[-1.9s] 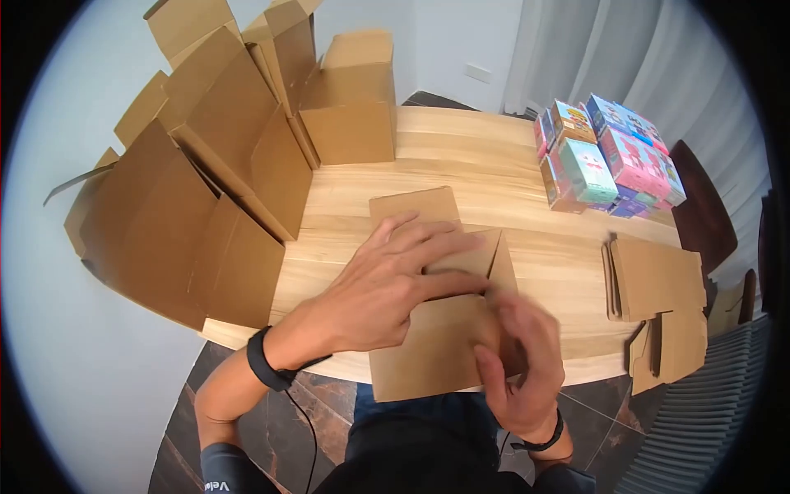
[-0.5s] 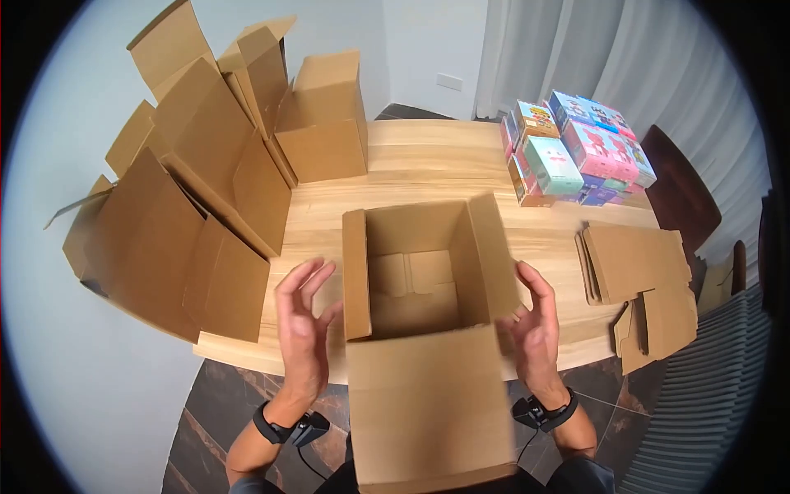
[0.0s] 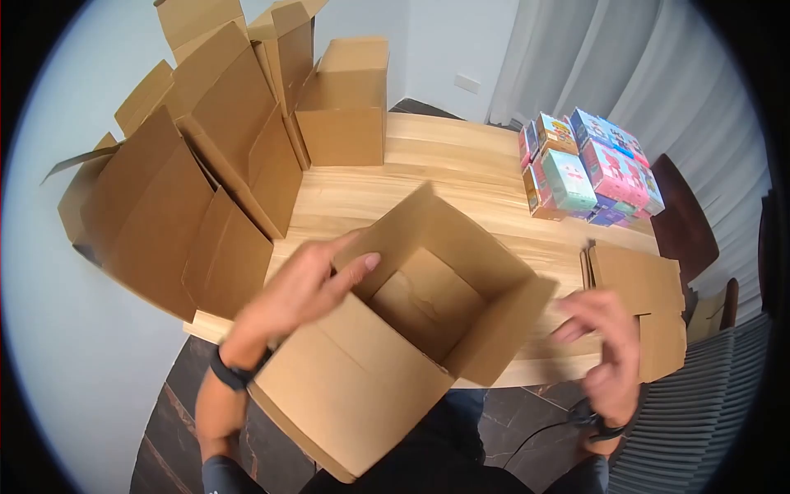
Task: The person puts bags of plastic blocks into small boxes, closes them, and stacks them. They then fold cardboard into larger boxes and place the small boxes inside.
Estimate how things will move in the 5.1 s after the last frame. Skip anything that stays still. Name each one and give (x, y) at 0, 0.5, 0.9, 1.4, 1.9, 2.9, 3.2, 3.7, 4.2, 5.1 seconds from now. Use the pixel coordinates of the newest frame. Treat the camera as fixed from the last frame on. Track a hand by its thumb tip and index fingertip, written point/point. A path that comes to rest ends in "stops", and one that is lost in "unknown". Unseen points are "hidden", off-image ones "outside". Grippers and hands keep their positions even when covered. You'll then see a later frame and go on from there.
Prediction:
brown cardboard box: (413, 303) (496, 344) outside (367, 43) (344, 58) (323, 55) stops
brown cardboard box: (642, 287) (642, 287) (642, 287) (642, 287) (642, 287) (642, 287) (647, 301) (573, 356) (539, 323) (524, 318)
left hand: (376, 257)/(373, 231) (275, 230)/(310, 223) (354, 104)/(344, 91) (356, 114)/(333, 113) (337, 110)/(311, 100) (428, 360)/(440, 320) (421, 366)/(433, 340) (478, 325)/(503, 343) (415, 278)/(447, 286) (481, 325)/(475, 186)
right hand: (556, 359)/(577, 272) (563, 292)/(562, 274) (525, 39)/(502, 33) (418, 43)/(409, 46) (394, 24)/(401, 31) (604, 355)/(629, 323) (645, 359)/(658, 352) (501, 438)/(511, 420) (624, 383)/(634, 380) (534, 367)/(542, 361)

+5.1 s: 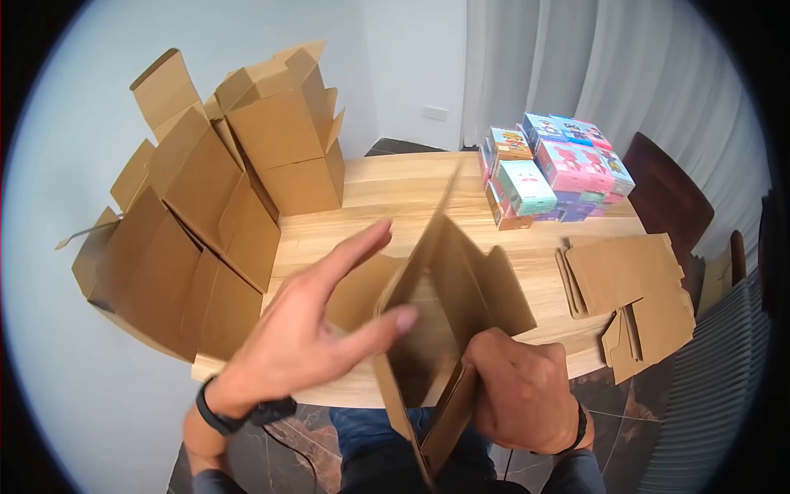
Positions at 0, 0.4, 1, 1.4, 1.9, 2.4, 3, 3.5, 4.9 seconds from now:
brown cardboard box: (438, 321) (468, 315) (467, 324) (458, 331) (439, 324) (431, 327) (412, 337) (395, 316) (303, 244)
left hand: (400, 332)/(378, 217) (357, 307)/(409, 259) (388, 299)/(444, 283) (402, 366)/(393, 358) (440, 366)/(457, 341) (422, 354)/(433, 255) (330, 306)/(346, 293) (320, 350)/(308, 308) (265, 302)/(205, 244)
right hand: (480, 369)/(479, 361) (551, 356)/(545, 351) (523, 366)/(527, 362) (489, 401)/(515, 364) (478, 361)/(483, 364) (474, 355)/(466, 333) (498, 326)/(482, 295) (525, 326)/(506, 295) (384, 240)/(380, 211)

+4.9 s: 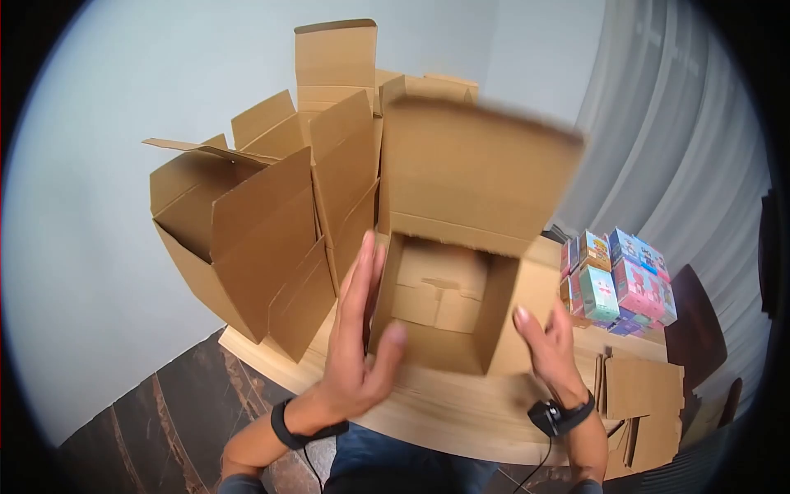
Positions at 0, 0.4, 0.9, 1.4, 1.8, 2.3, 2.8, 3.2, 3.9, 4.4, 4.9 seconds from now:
brown cardboard box: (447, 284) (409, 234) stops
brown cardboard box: (644, 398) (644, 398) (644, 398) (644, 407) (645, 405) (579, 401) (548, 406) (514, 406) (601, 409) (613, 388) (568, 401)
left hand: (413, 330)/(383, 250) (413, 335)/(414, 290) (442, 399)/(454, 368) unknown
right hand: (515, 309)/(513, 282) (466, 218)/(455, 225) (505, 333)/(507, 315) (625, 454)/(644, 437) (637, 447)/(647, 439) (536, 490)/(550, 476) (501, 459)/(530, 443) (543, 452)/(557, 428) (574, 473)/(581, 437) outside/(623, 456) (566, 470)/(574, 471)

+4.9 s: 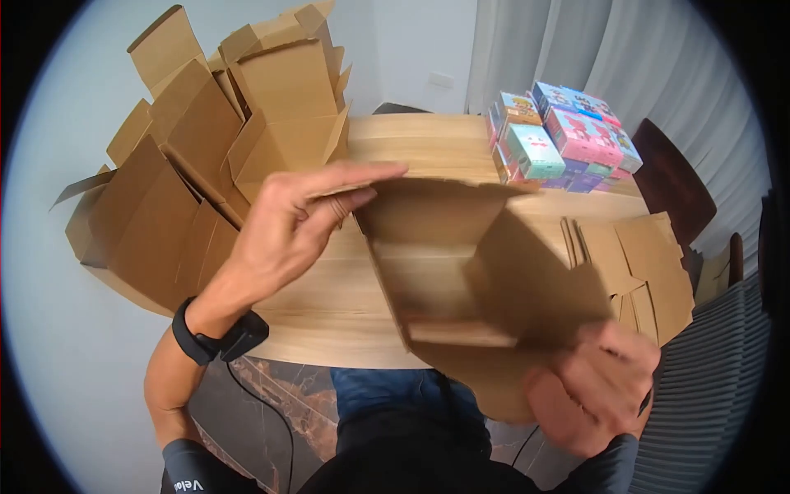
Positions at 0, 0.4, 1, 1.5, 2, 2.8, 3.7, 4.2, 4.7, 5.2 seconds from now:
brown cardboard box: (475, 278) (430, 297) (439, 291) (445, 293) (436, 297) (427, 308) (414, 284) (415, 281) (494, 234) (403, 315)
left hand: (355, 205)/(404, 179) (392, 262)/(430, 231) (372, 273)/(425, 221) (371, 338)/(436, 288) (400, 293)/(408, 289) (449, 324)/(456, 289) (405, 283)/(423, 214) (392, 256)/(358, 194) (325, 399)/(391, 323) (298, 262)/(316, 250)
right hand: (519, 375)/(527, 378) (417, 382)/(448, 363) (459, 387)/(484, 358) (464, 383)/(488, 357) (456, 371)/(478, 349) (480, 375)/(473, 356) (476, 327)/(459, 304) (477, 315)/(486, 277) (607, 385)/(565, 335) (504, 355)/(524, 320)

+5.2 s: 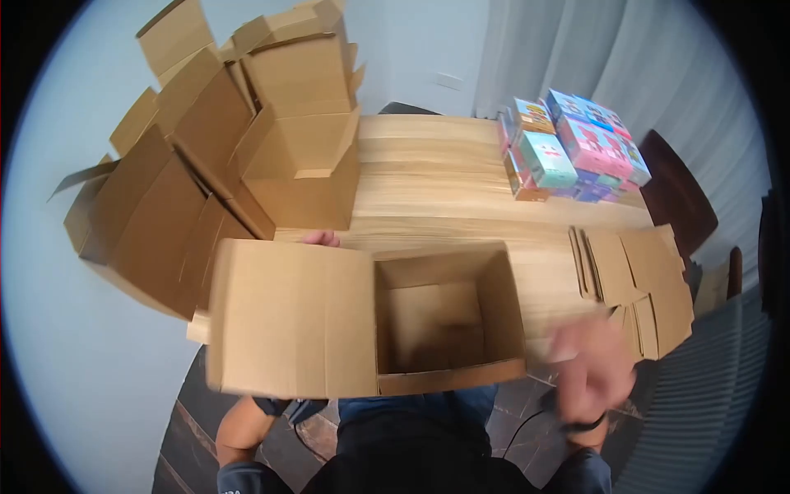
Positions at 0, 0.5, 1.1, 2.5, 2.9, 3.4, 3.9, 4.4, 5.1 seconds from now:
brown cardboard box: (413, 321) (413, 313) (264, 95) (290, 96) (295, 106) (296, 111) (278, 111) stops
brown cardboard box: (644, 272) (644, 272) (644, 272) (649, 268) (618, 269) (607, 279) (509, 308) (545, 228) (513, 293)
left hand: (309, 264)/(326, 251) (290, 327)/(304, 281) (199, 83)/(210, 47) (393, 293)/(385, 248) (259, 100)/(259, 80) (247, 100)/(265, 76) (456, 325)/(462, 330) (375, 223)/(406, 208) (384, 222)/(408, 220)
right hand: (521, 367)/(545, 334) (522, 296)/(498, 220) (320, 37)/outside (661, 273)/(666, 262) (652, 282)/(649, 274) (634, 305)/(635, 287) (477, 376)/(480, 353) (638, 314)/(632, 283) (574, 406)/(590, 351)

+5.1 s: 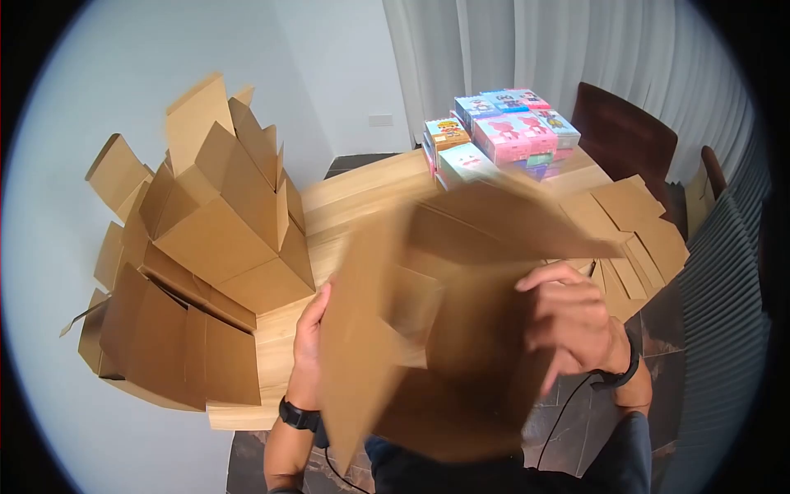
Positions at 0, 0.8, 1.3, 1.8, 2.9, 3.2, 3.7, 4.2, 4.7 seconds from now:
brown cardboard box: (444, 315) (361, 355) (384, 350) (391, 355) (390, 338) (377, 332) (402, 252) (384, 361) (334, 355)
left hand: (321, 291)/(342, 281) (271, 347)/(315, 334) (256, 334)/(347, 331) (373, 355)/(372, 353) (389, 362)/(368, 283) (360, 345)/(306, 282) (326, 411)/(292, 354) (336, 408)/(302, 383) (349, 465)/(258, 377)
right hand: (523, 402)/(529, 345) (445, 342)/(464, 345) (514, 302)/(479, 336) (443, 309)/(455, 329) (427, 384)/(428, 356) (452, 358)/(463, 295) (560, 299)/(509, 297) (442, 376)/(434, 343) (394, 312)/(382, 257)

